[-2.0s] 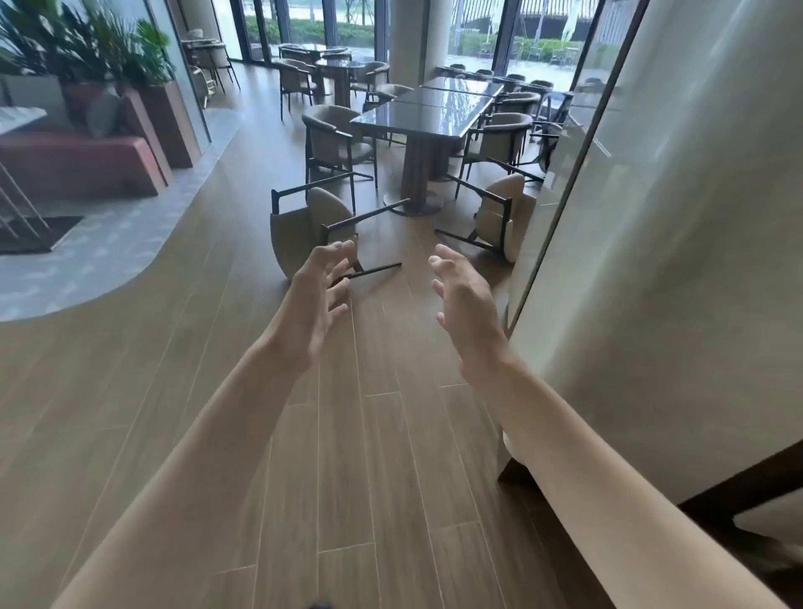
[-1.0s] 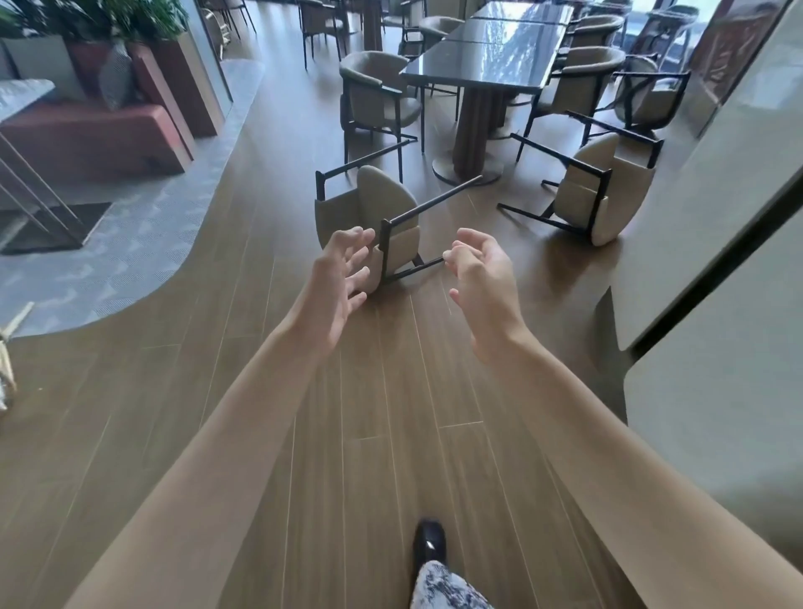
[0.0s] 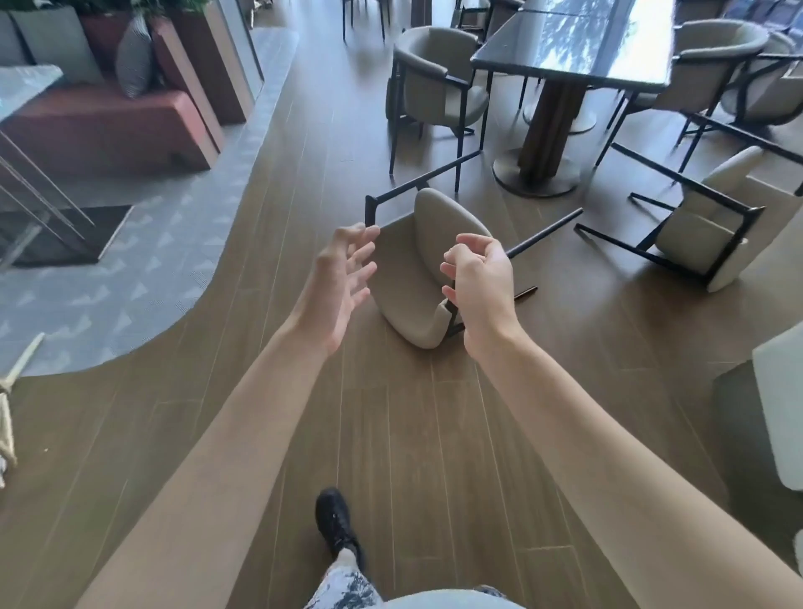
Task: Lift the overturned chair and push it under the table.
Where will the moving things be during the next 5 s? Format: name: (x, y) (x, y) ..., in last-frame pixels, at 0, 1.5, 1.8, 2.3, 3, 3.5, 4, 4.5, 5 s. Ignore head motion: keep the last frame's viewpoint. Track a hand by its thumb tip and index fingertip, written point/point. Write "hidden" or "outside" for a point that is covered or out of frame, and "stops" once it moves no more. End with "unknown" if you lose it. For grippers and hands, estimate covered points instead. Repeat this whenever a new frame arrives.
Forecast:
beige armchair with black legs: (433, 257) (433, 257) (433, 257) (433, 257) (433, 257) (433, 257) (425, 292) (429, 292) (412, 271)
left hand: (365, 232)/(386, 225) (346, 98)/(365, 117) (356, 114)/(372, 133) (361, 177)/(371, 191) (373, 265)/(377, 273) (379, 294)/(381, 306) (388, 300)/(389, 306) (391, 301)/(391, 308) (374, 285)/(373, 294)
right hand: (454, 255)/(454, 240) (373, 125)/(388, 131) (381, 142)/(395, 150) (380, 201)/(385, 206) (383, 276)/(387, 286) (386, 307)/(389, 316) (402, 318)/(401, 327) (408, 318)/(408, 332) (395, 303)/(394, 318)

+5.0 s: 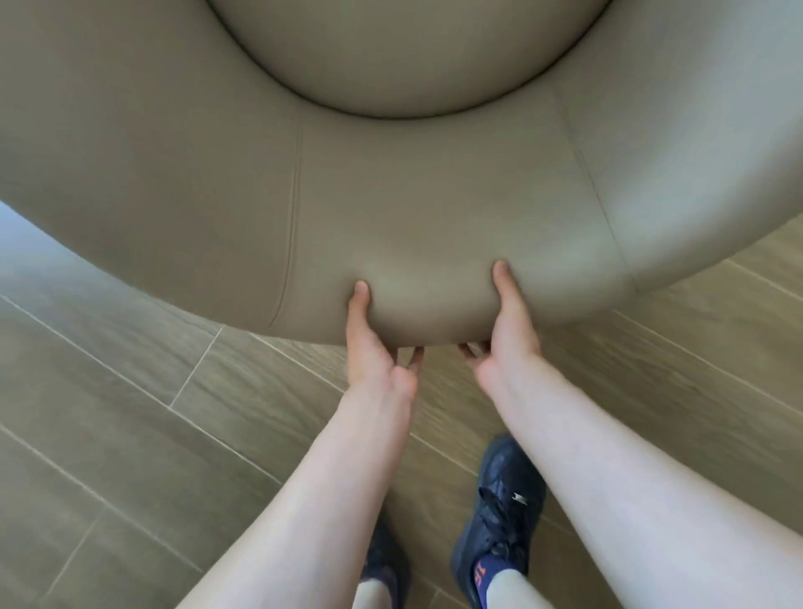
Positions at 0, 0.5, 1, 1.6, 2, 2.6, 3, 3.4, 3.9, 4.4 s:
left hand: (371, 281)/(380, 302) (260, 186)/(292, 283) unknown
right hand: (490, 261)/(493, 291) (558, 169)/(556, 286) outside unknown

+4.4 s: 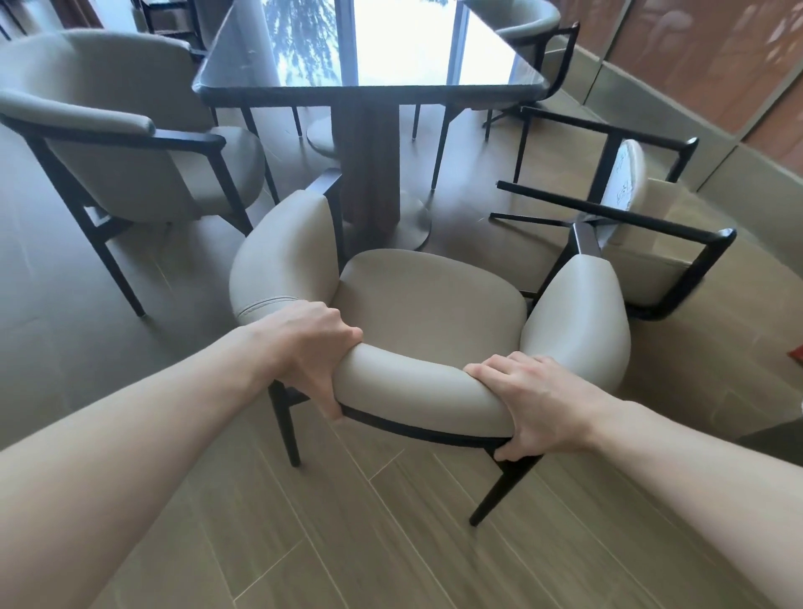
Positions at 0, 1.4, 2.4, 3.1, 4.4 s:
beige armchair with black legs: (429, 329) (384, 255) (387, 194) (379, 164) (390, 139)
left hand: (340, 425)/(340, 362) (367, 354)/(415, 275) (362, 266)/(394, 211) (364, 218)/(391, 174) (430, 139)/(419, 140)
right hand: (494, 456)/(463, 376) (458, 357)/(426, 300) (441, 257)/(418, 224) (433, 215)/(409, 185) (429, 160)/(424, 140)

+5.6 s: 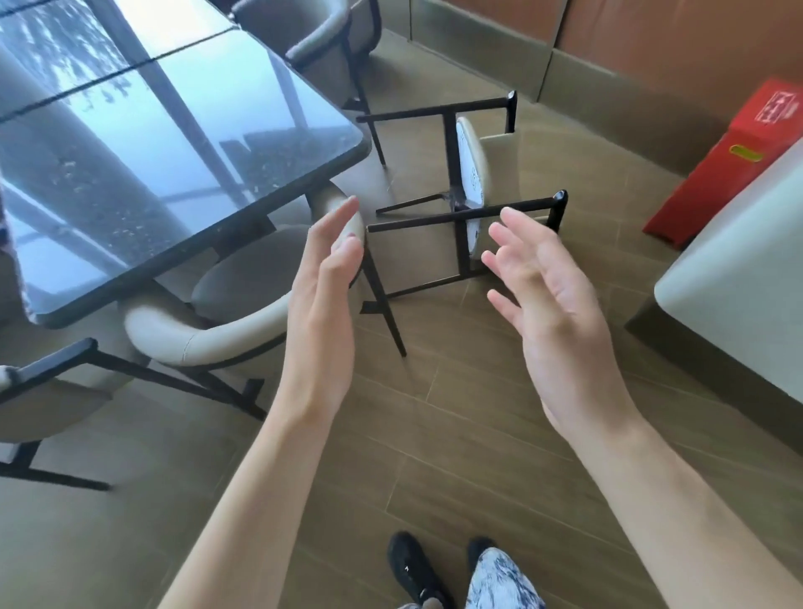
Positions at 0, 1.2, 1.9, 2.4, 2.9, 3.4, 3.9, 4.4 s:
left hand: (348, 242)/(366, 195) outside outside outside outside outside outside outside
right hand: (505, 253)/(499, 207) outside outside outside outside outside outside outside

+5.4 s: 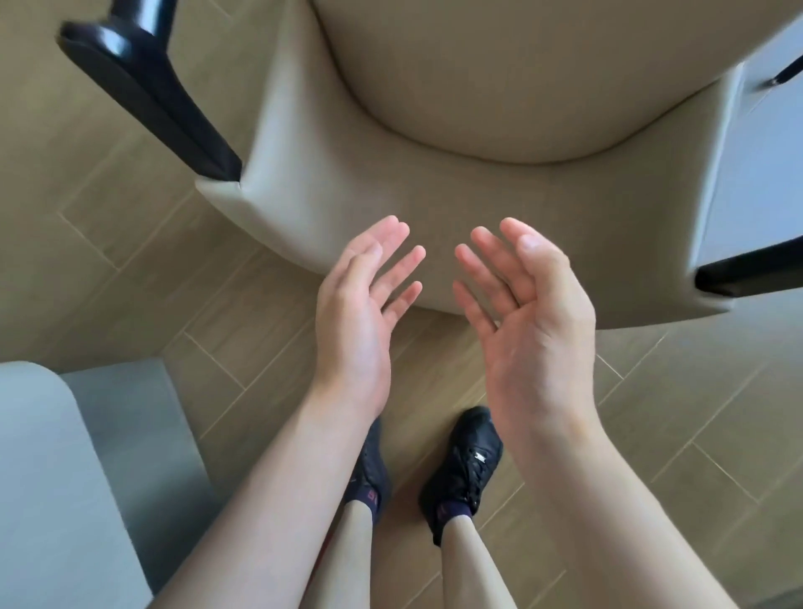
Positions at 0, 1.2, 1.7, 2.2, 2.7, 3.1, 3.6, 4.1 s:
beige armchair with black legs: (496, 144) (446, 212) (478, 187) (549, 20) outside outside outside outside
left hand: (372, 244)/(397, 219) (377, 261)/(369, 261) (391, 278)/(384, 286) (431, 234)/(413, 272) (464, 47)/(439, 130) (463, 19)/(408, 140) outside/(634, 57) outside/(511, 149)
right hand: (524, 243)/(500, 222) (458, 282)/(457, 290) (485, 297)/(486, 309) (608, 260)/(595, 328) (713, 115)/(682, 201) (631, 262)/(726, 21) outside outside

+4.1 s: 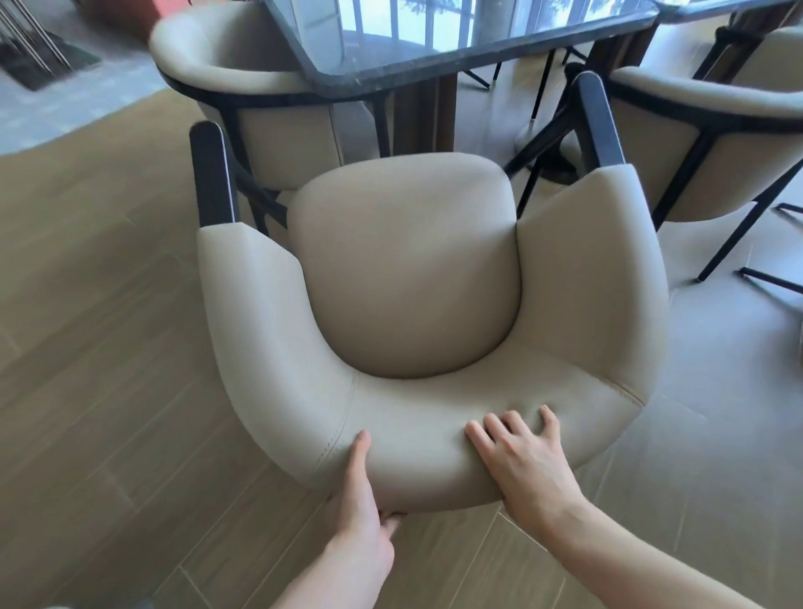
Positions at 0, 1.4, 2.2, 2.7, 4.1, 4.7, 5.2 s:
beige armchair with black legs: (420, 308) (407, 239) (411, 239) (427, 215) (543, 150) (547, 136) (553, 138)
left hand: (371, 432)/(365, 457) (379, 346)/(397, 292) (348, 340)/(379, 287) (386, 287)/(391, 235) (570, 209)/(544, 176) (575, 193)/(550, 160) (631, 115)/(607, 119)
right hand: (520, 486)/(477, 431) (514, 328)/(499, 285) (484, 345)/(480, 298) (470, 293)/(479, 247) (630, 200)/(605, 155) (629, 186)/(610, 139) (628, 186)/(602, 130)

